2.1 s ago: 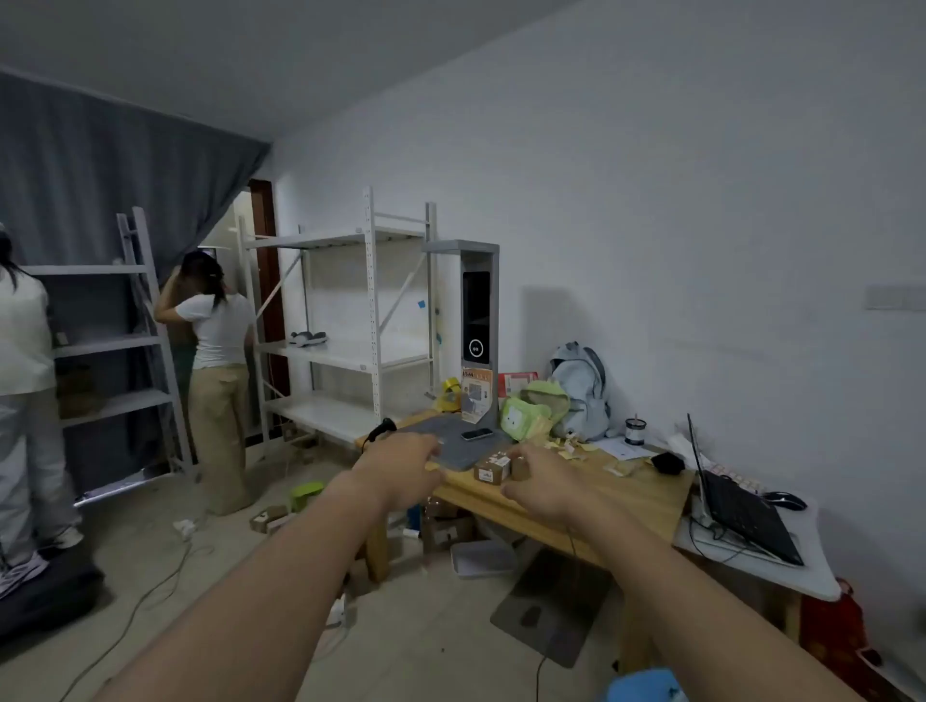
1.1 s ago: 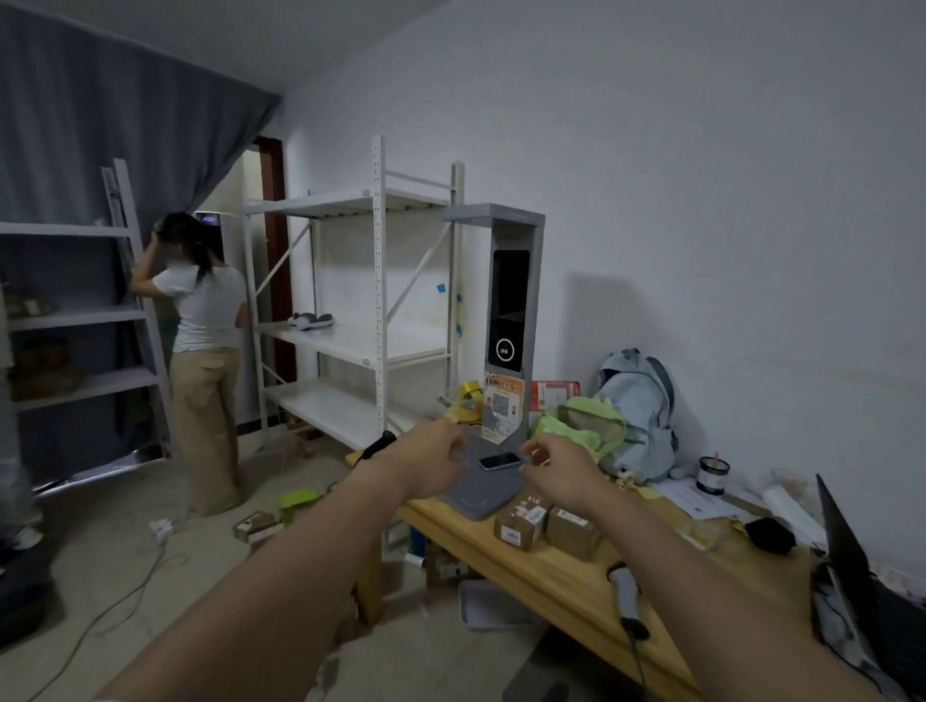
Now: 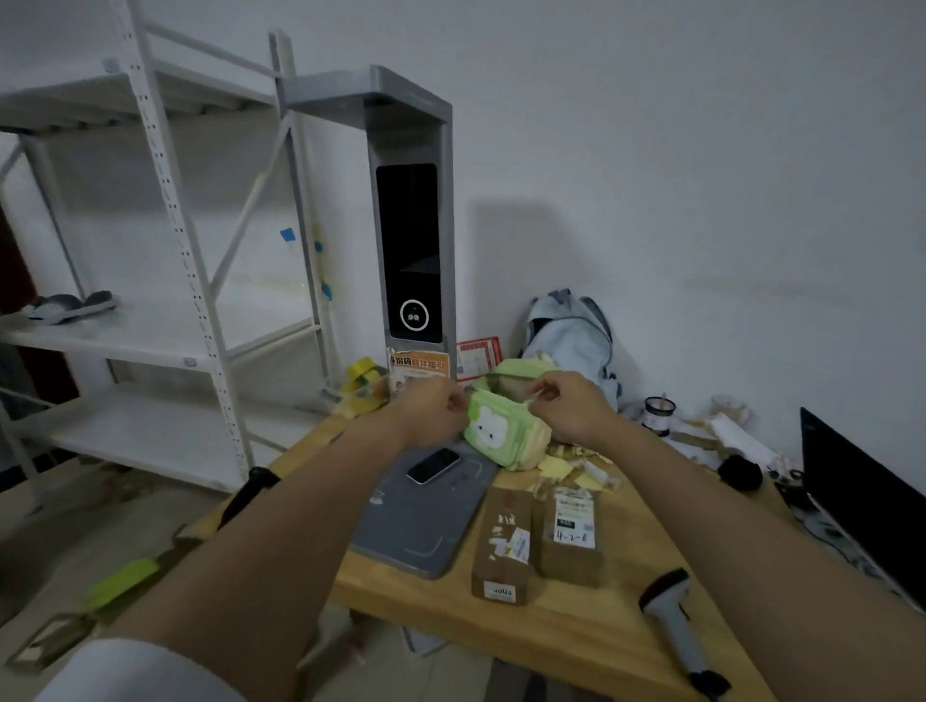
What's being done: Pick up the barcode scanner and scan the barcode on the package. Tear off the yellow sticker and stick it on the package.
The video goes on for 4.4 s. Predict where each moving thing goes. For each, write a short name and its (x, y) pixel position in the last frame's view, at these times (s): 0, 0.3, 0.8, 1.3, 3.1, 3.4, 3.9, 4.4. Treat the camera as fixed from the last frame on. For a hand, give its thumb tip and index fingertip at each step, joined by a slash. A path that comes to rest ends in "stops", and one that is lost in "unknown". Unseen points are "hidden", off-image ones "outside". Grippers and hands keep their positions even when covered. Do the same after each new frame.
gray and black barcode scanner: (677, 625) (677, 625) (677, 625) (682, 646) (587, 483) (617, 506) (661, 596) (643, 592)
left hand: (462, 413)/(465, 409) (503, 390)/(503, 387) (553, 408)/(551, 410) (542, 518)/(550, 520) (544, 525)/(560, 505) (542, 533)/(565, 506) (540, 538)/(562, 510) (539, 538)/(559, 516)
right hand: (530, 403)/(526, 393) (564, 384)/(560, 381) (594, 408)/(598, 405) (664, 559)/(703, 577) (566, 444)/(574, 469) (593, 477)/(599, 492) (643, 583)/(649, 588) (630, 553)/(661, 569)

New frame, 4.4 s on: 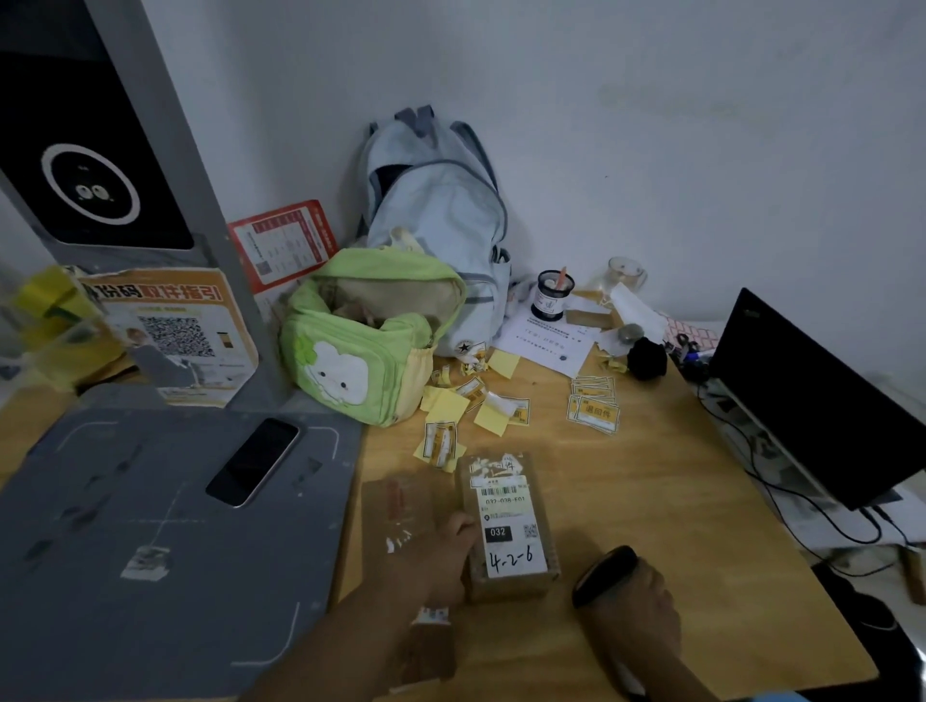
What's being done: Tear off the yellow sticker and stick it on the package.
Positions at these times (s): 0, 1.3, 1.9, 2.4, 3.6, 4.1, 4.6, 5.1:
gray and black barcode scanner: (611, 608) (611, 568) stops
yellow sticker with printed characters: hidden (515, 395) (511, 400) (545, 352) (506, 256) (556, 217) (627, 169) (579, 185)
left hand: (461, 584)/(480, 520) (481, 375)/(479, 370) (476, 396)/(478, 393) (499, 387)/(499, 384) (497, 230)/(484, 212) (520, 186)/(501, 184) (644, 179)/(642, 194) (554, 153)/(563, 160)
right hand: (595, 572)/(628, 568) (552, 390)/(538, 388) (526, 410)/(520, 408) (543, 372)/(550, 353) (558, 244)/(546, 244) (599, 223)/(595, 220) (620, 210)/(600, 203) (681, 195)/(672, 192)

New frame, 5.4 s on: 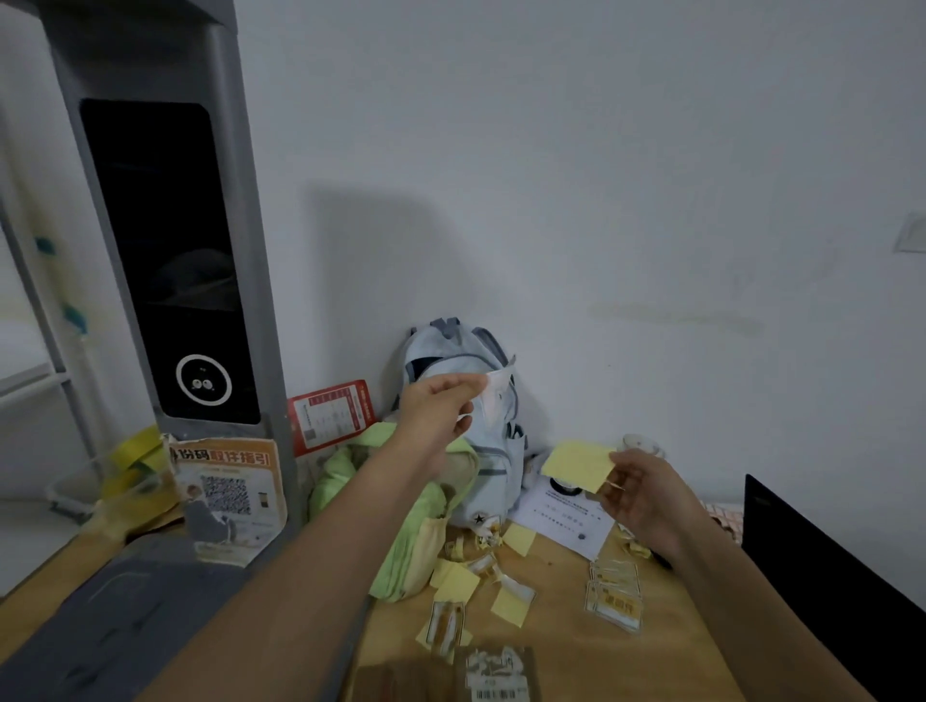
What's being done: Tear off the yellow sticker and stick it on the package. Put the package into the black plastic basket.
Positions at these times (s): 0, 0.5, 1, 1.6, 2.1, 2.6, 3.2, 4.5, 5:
cardboard package labeled 4-2-6: (496, 680) (496, 680) (496, 680) (496, 680) (496, 680) (496, 680) outside (551, 421) outside
yellow sticker with printed characters: (495, 394) (452, 479) (447, 561) (494, 512) (497, 587) (489, 642) (494, 664) (567, 359) outside
pale yellow sticker backing paper: (579, 465) (530, 563) (510, 631) (516, 639) (516, 639) (516, 639) (516, 639) (516, 639) hidden
left hand: (484, 381)/(485, 382) (446, 461)/(451, 459) (437, 543)/(444, 538) (476, 503)/(485, 496) (471, 584)/(473, 583) (474, 644)/(474, 630) (476, 657)/(449, 639) (533, 352)/(526, 340) outside
right hand: (604, 460)/(611, 465) (546, 558)/(544, 562) (512, 593)/(506, 595) (489, 539)/(482, 533) (505, 597)/(504, 591) (500, 637)/(516, 632) (513, 661)/(544, 630) (597, 375)/(593, 382) outside

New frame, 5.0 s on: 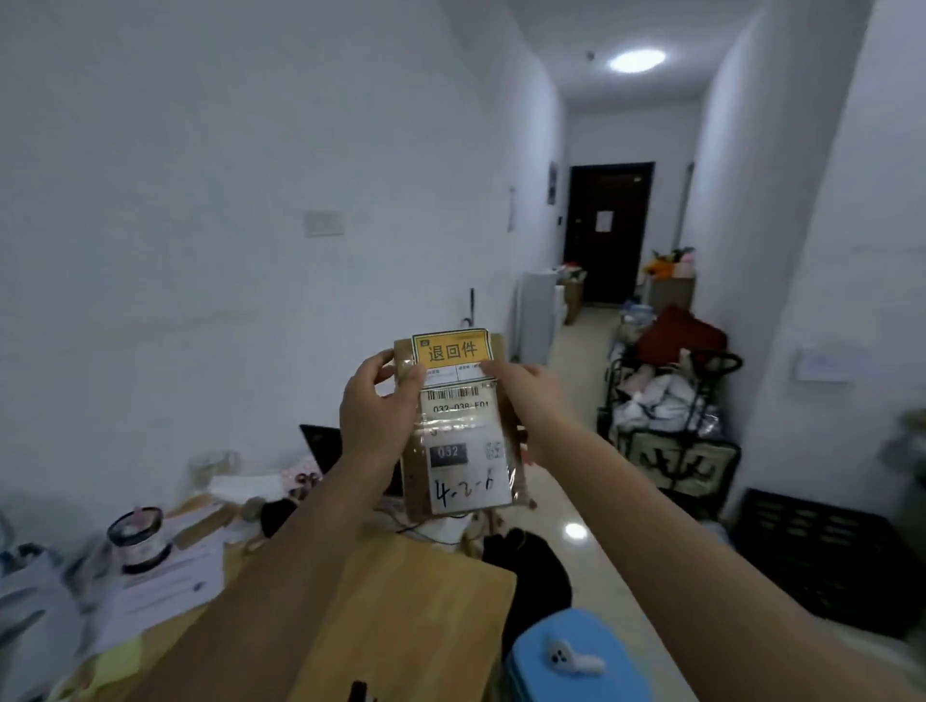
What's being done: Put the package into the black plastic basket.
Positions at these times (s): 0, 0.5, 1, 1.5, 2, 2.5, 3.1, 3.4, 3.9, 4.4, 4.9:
cardboard package labeled 4-2-6: (459, 427) outside outside outside outside outside outside outside (894, 351) (870, 364) (846, 409)
yellow sticker with printed characters: (453, 356) outside outside outside outside outside outside outside (896, 324) (865, 345) (838, 397)
left hand: (421, 359)/(399, 346) outside/(875, 359) outside outside outside outside outside outside (881, 324)/(875, 325) (852, 348)/(855, 349) (827, 403)/(821, 400)
right hand: (483, 368)/(488, 378) outside outside outside outside outside outside outside (916, 332)/(913, 339) (888, 358)/(883, 356) (851, 400)/(848, 401)

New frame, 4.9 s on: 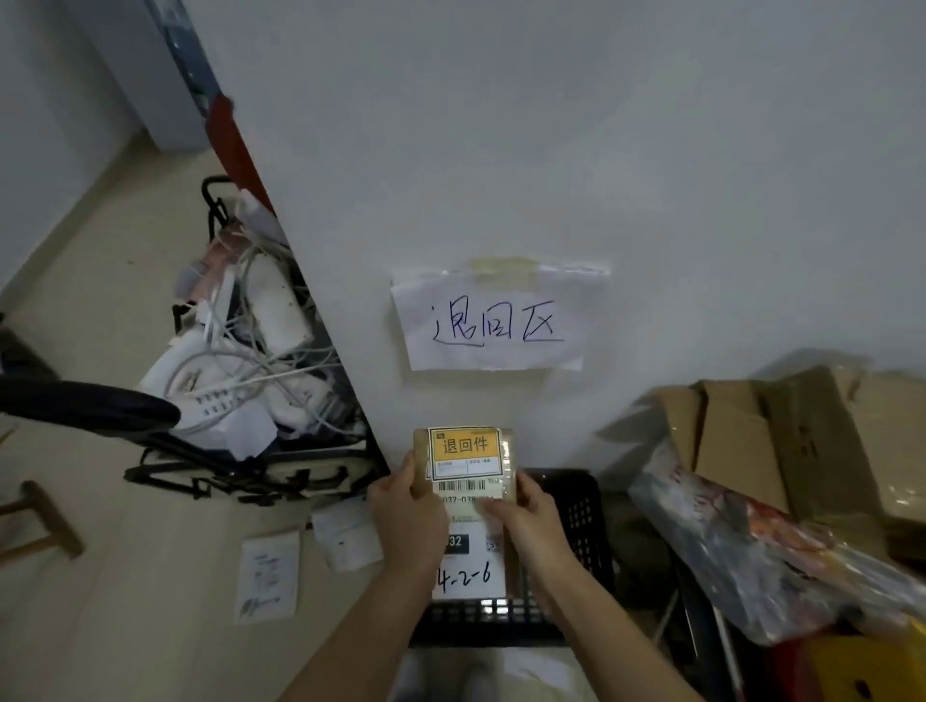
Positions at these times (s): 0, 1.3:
cardboard package labeled 4-2-6: (466, 514) (459, 550)
yellow sticker with printed characters: (464, 452) (463, 523)
left hand: (426, 489)/(432, 450) (439, 547)/(448, 536)
right hand: (475, 504)/(484, 467) (463, 567)/(480, 538)

